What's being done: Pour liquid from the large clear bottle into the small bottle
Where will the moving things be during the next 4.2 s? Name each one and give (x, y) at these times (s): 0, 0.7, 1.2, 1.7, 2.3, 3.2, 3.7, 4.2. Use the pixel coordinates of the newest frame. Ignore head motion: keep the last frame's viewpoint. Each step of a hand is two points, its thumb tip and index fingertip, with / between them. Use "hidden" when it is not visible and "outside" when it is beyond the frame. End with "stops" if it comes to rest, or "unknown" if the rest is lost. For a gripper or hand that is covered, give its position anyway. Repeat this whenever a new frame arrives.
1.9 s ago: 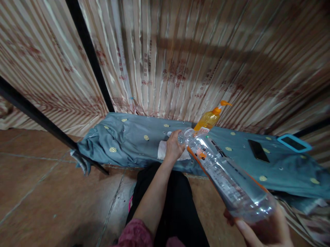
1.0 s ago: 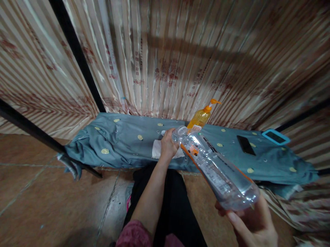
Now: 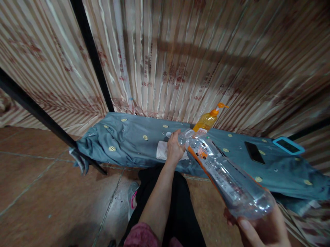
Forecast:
large clear plastic bottle with orange label: (227, 176) (222, 171) (218, 168) (215, 166) (211, 163) (216, 165) (218, 165) (220, 166)

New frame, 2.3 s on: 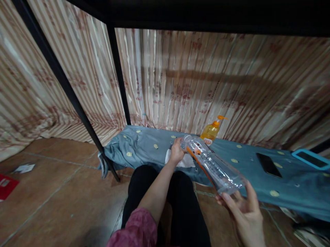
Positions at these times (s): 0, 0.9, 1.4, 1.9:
large clear plastic bottle with orange label: (212, 165) (217, 167) (219, 168) (221, 169)

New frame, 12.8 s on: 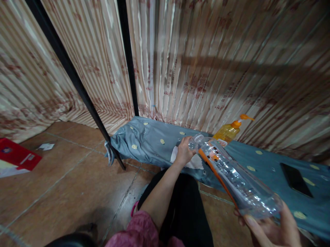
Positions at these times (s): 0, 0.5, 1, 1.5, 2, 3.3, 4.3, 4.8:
right hand: (240, 212)/(275, 197) (240, 213)/(274, 197) (239, 212)/(274, 196) (240, 211)/(275, 196) (239, 211)/(275, 196) (243, 213)/(278, 196) (245, 210)/(285, 194) (246, 209)/(282, 199)

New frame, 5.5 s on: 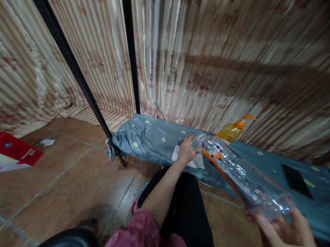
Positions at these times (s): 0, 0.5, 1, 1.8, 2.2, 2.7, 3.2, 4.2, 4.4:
large clear plastic bottle with orange label: (243, 178) (243, 177) (243, 177) (240, 174) (240, 174) (240, 174) (238, 173) (244, 174) (246, 174)
right hand: (250, 208)/(282, 200) (250, 208)/(283, 200) (251, 209)/(283, 199) (250, 207)/(279, 194) (249, 206)/(279, 193) (250, 205)/(279, 190) (251, 206)/(278, 187) (258, 204)/(284, 187) (260, 202)/(283, 189)

